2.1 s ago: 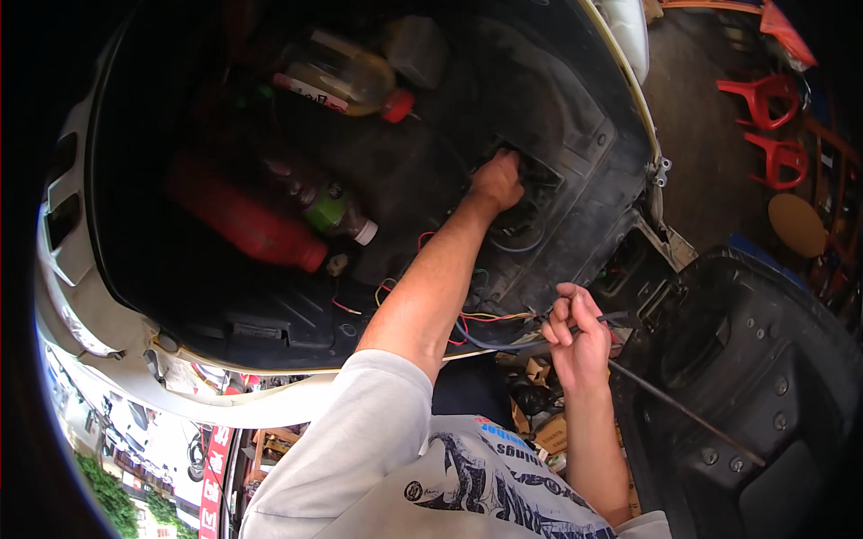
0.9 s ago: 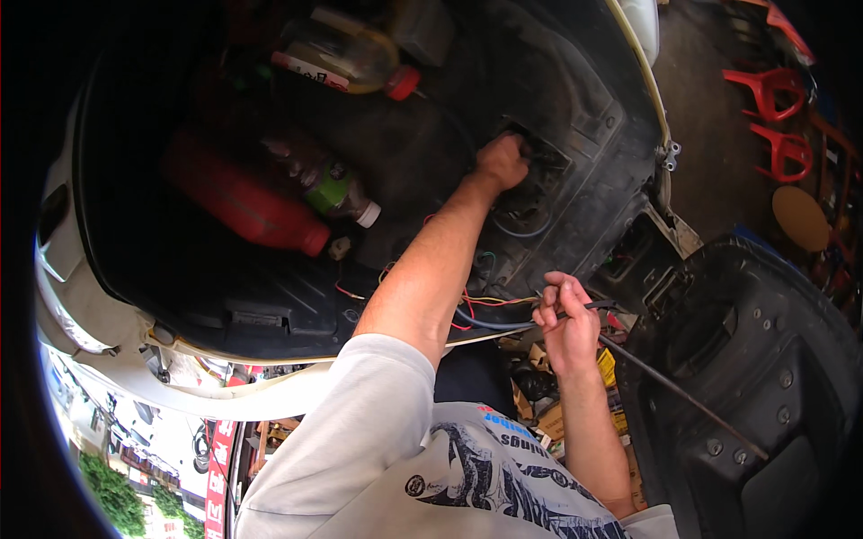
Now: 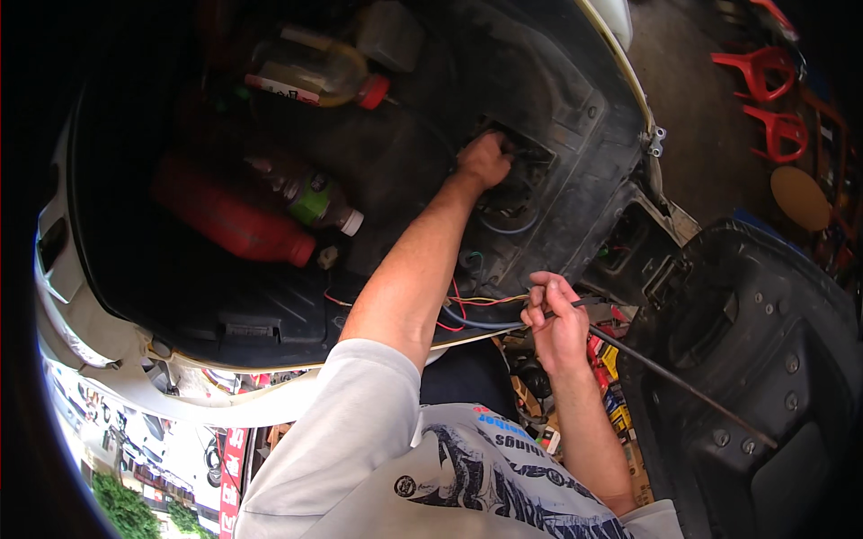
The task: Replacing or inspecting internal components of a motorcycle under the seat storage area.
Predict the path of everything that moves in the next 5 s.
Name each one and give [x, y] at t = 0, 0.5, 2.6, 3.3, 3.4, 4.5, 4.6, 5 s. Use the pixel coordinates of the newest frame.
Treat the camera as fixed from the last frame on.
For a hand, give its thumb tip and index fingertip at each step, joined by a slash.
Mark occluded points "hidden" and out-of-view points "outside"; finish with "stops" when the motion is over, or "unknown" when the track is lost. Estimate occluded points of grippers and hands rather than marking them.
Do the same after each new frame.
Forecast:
grey-blue rubber hose: [458, 319] [455, 319] [447, 314] [462, 280] [458, 269] [434, 269] [461, 262] [459, 259]
left hand: [510, 158]/[508, 148] [506, 160]/[504, 149] [504, 158]/[501, 148] [492, 153]/[489, 142] [489, 153]/[485, 142] [485, 156]/[480, 143] stops
right hand: [554, 281]/[536, 277] [548, 283]/[531, 281] [543, 286]/[527, 284] [588, 253]/[594, 241] [590, 224]/[616, 216] unknown

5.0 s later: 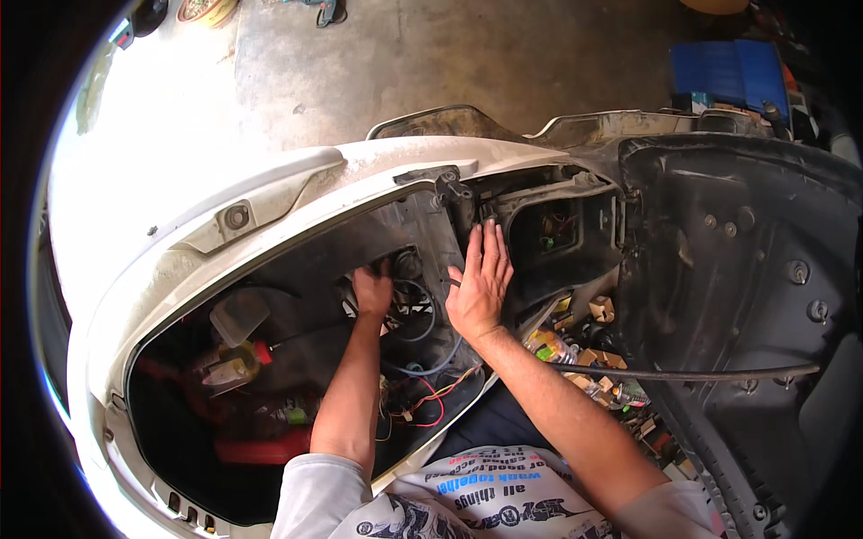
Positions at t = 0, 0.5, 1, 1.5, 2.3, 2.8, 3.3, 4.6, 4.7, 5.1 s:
grey-blue rubber hose: [409, 372] [408, 372] [413, 372] [415, 370] [415, 368] [428, 366] [438, 380] [443, 356] stops
left hand: [386, 261]/[379, 258] [387, 262]/[376, 255] [390, 259]/[379, 253] [389, 256]/[380, 254] [393, 253]/[384, 247] [397, 259]/[388, 251] [402, 257]/[396, 251] [389, 268]/[400, 269] [391, 266]/[394, 266] [379, 267]/[374, 259]
right hand: [454, 270]/[480, 227] [458, 269]/[481, 225] [459, 267]/[483, 225] [462, 267]/[482, 224] [461, 264]/[483, 223] [457, 255]/[486, 218] [416, 297]/[411, 274] [420, 268]/[408, 236] [420, 267]/[410, 233] [422, 269]/[417, 235]

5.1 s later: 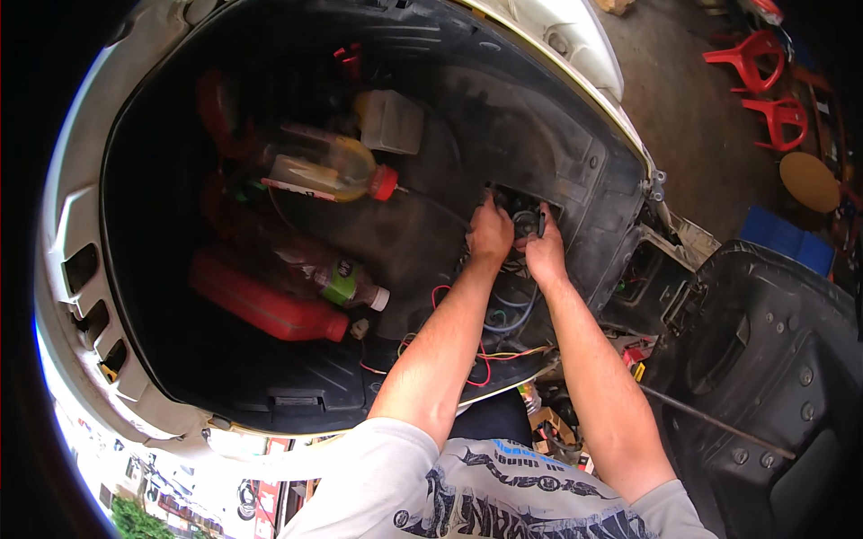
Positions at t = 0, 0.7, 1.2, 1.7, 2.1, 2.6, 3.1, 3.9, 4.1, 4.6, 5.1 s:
grey-blue rubber hose: [498, 329] [515, 330] [513, 330] [515, 331] [509, 331] stops
left hand: [505, 207]/[502, 197] [529, 198]/[525, 195] [528, 197]/[525, 190] [535, 202]/[528, 198] [525, 211]/[519, 207] [523, 206]/[524, 201] [526, 206]/[525, 198] [535, 206]/[533, 191] stops

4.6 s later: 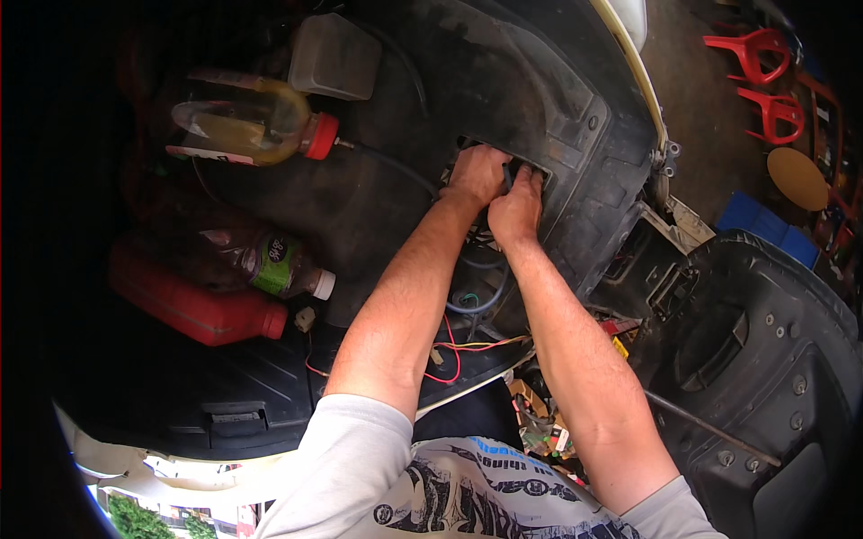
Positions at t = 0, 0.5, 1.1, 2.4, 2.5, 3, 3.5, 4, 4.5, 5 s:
grey-blue rubber hose: [472, 310] [472, 310] [471, 310] [470, 309] [469, 309] [469, 311] [468, 311] [463, 332] [455, 360] [436, 355]
left hand: [504, 171]/[509, 162] [508, 170]/[510, 157] [501, 170]/[505, 152] [506, 173]/[504, 156] [505, 173]/[503, 157] [506, 169]/[503, 158] [508, 174]/[499, 163] [503, 170]/[496, 163] [499, 165]/[499, 142] [478, 155]/[485, 135]
right hand: [512, 189]/[527, 161] [513, 195]/[531, 160] [510, 187]/[526, 158] [510, 187]/[520, 160] [510, 188]/[521, 161] [512, 187]/[521, 161] [510, 188]/[515, 162] [508, 219]/[522, 180] [520, 307]/[507, 289] [516, 371]/[501, 357]

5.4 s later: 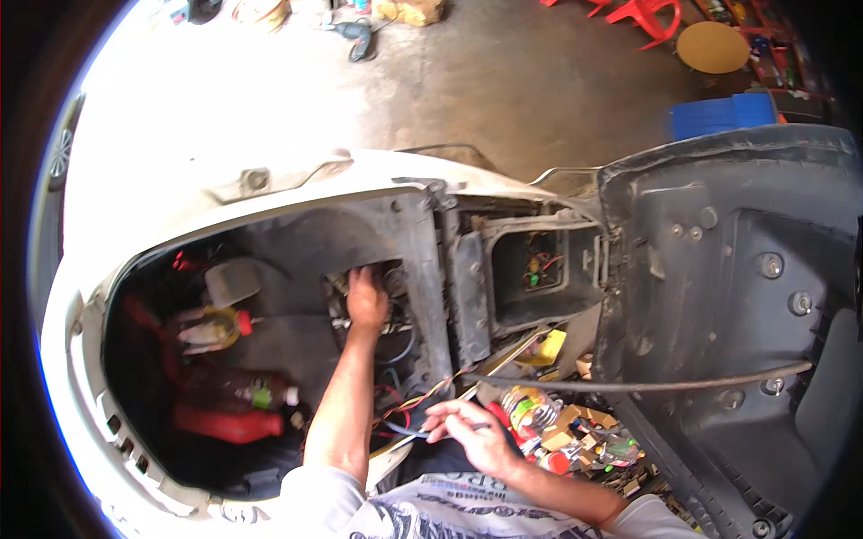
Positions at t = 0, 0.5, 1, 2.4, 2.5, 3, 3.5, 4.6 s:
grey-blue rubber hose: [394, 427] [403, 447] [420, 473] outside outside outside outside outside
left hand: [373, 280]/[370, 268] [331, 291]/[347, 288] [310, 355]/[320, 338] outside outside [290, 538]/[295, 536] outside outside
right hand: [448, 420]/[431, 414] [533, 437]/[507, 432] [570, 472]/[542, 466] [452, 520]/[435, 513] [417, 533]/[404, 525] outside [294, 532]/[298, 532] outside/[393, 537]

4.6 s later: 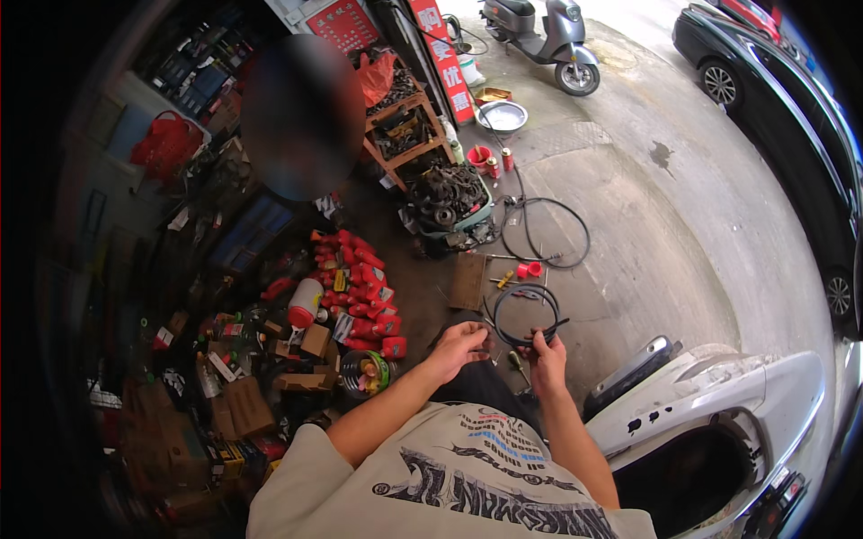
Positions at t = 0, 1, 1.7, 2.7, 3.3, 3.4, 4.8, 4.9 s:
grey-blue rubber hose: [526, 314] [383, 206] [323, 175] [381, 126] [384, 105] [384, 101] [337, 68] [333, 74]
red plastic bag: [376, 77] [376, 77] [376, 77] [376, 77] [343, 76] [340, 73] [308, 65] [310, 65]
left hand: [482, 327]/[489, 330] [355, 229]/[359, 231] [318, 184]/[316, 184] [339, 123]/[344, 128] [326, 95]/[330, 92] [325, 91]/[329, 87] [307, 64]/[303, 66] [307, 64]/[303, 65]
right hand: [538, 331]/[535, 330] [387, 200]/[388, 203] [331, 177]/[334, 175] [385, 126]/[385, 129] [382, 107]/[382, 109] [382, 104]/[382, 106] [347, 72]/[341, 63] [345, 75]/[339, 66]

